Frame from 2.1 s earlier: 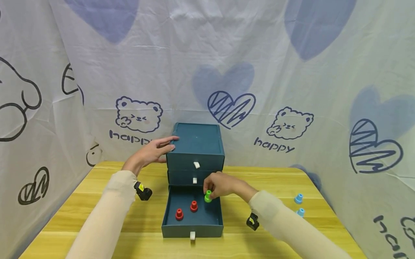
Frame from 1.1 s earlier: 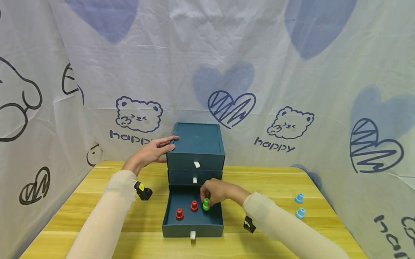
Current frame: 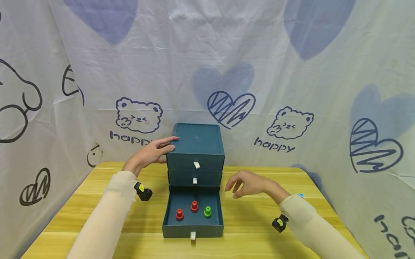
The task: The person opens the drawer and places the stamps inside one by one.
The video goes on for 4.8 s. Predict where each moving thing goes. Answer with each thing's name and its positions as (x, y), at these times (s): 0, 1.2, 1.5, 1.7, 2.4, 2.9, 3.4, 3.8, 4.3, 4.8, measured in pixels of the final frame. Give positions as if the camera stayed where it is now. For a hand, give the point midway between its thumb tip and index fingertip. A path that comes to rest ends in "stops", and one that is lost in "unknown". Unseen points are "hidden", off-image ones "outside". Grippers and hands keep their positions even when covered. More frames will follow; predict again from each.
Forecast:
light blue stamp: (301, 196) (301, 196) (301, 196) (299, 198) (294, 199) (290, 189) (273, 186) (258, 185) (241, 189) (232, 194)
right hand: (227, 191) (289, 187) (293, 190) (293, 193) (289, 195) (283, 184) (267, 182) (254, 182) (238, 186) (228, 190)

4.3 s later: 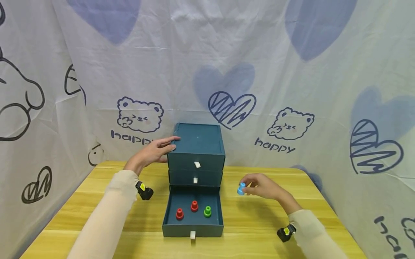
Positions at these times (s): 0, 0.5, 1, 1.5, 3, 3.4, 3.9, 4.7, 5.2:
light blue stamp: (241, 189) (232, 193) (226, 196) (218, 201) (212, 203) stops
right hand: (238, 186) (229, 190) (223, 192) (216, 197) (209, 195) (218, 192) (245, 192) (285, 200) (298, 207)

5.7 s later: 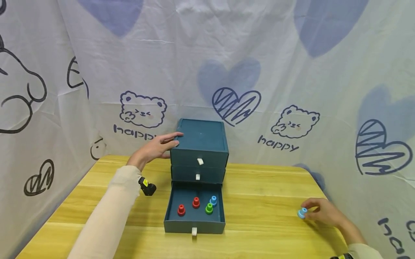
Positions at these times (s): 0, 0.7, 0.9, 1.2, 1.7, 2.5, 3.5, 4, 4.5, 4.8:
light blue stamp: (302, 213) (299, 210) (297, 208) (292, 206) (273, 197) (243, 195) (222, 203) (216, 209) (213, 215) (211, 219)
right hand: (297, 207) (292, 205) (290, 204) (286, 201) (267, 192) (239, 191) (219, 198) (213, 204) (211, 209) (211, 208)

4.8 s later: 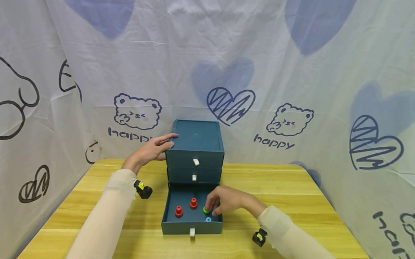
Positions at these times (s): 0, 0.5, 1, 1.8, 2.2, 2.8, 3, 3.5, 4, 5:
right hand: (208, 208) (208, 204) (206, 208) (200, 222) (195, 235) (192, 233) (191, 230) (191, 220) (191, 207) unknown

